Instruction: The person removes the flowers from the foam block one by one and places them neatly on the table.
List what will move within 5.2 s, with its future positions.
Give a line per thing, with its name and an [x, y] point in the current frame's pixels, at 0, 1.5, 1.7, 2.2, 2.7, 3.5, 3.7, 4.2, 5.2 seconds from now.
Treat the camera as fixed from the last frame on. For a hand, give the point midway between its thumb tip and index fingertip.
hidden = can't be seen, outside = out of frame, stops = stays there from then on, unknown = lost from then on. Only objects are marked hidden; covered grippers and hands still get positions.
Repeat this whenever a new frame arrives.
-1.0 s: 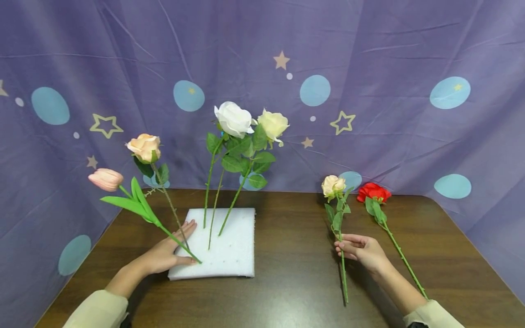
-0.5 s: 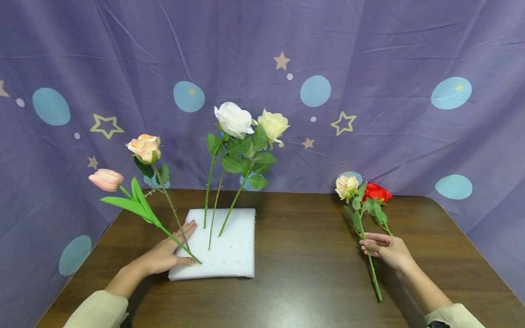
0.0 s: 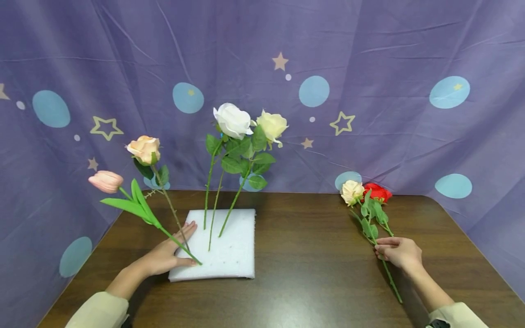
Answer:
right hand: [371, 245] [335, 216] [322, 215] [288, 216] [266, 211] [240, 207] [235, 209] [228, 216] [226, 213]

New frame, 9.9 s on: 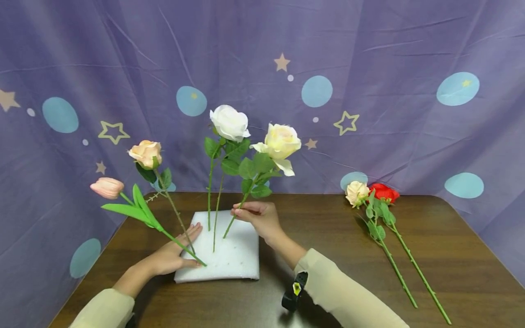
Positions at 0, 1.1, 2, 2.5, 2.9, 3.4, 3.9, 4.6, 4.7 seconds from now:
large cream-yellow rose: [257, 178] [264, 173] [269, 181] [273, 192] [279, 201] [293, 219] [313, 230] [343, 238] [350, 239]
right hand: [229, 209] [236, 202] [251, 212] [259, 220] [267, 227] [283, 238] [305, 245] [339, 250] [346, 251]

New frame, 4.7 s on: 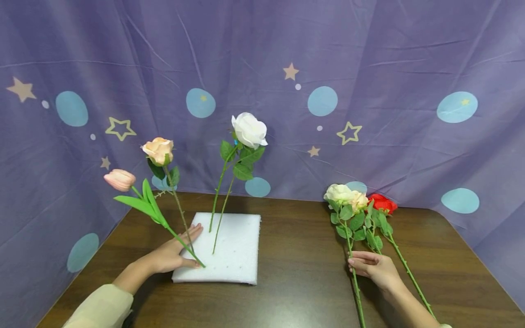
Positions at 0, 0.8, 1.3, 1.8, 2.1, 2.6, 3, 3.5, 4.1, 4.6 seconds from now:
right hand: [344, 258] [356, 256] [348, 250] [317, 236] [301, 230] [276, 220] [255, 222] [237, 220] [221, 216] [215, 217]

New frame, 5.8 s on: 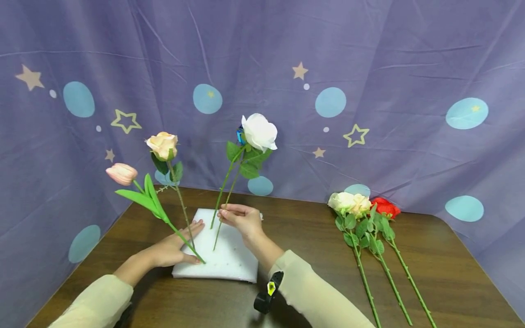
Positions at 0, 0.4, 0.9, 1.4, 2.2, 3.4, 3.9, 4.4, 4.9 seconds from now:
blue rose: [233, 186] [234, 183] [243, 183] [257, 190] [275, 205] [320, 238] [337, 246] stops
right hand: [217, 209] [218, 209] [228, 203] [239, 209] [260, 225] [312, 251] [331, 261] [336, 250] [324, 242]

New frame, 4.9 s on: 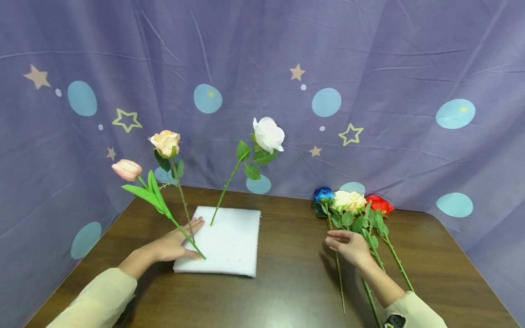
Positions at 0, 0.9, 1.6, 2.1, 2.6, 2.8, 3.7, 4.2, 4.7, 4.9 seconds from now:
pink tulip: [160, 200] [160, 200] [160, 200] [160, 200] [157, 201] [146, 222] [184, 283] [185, 254] [208, 245] [215, 240]
right hand: [321, 237] [265, 225] [227, 221] [198, 229] [184, 238] [180, 250] [190, 275] [193, 263] [208, 262] [214, 266]

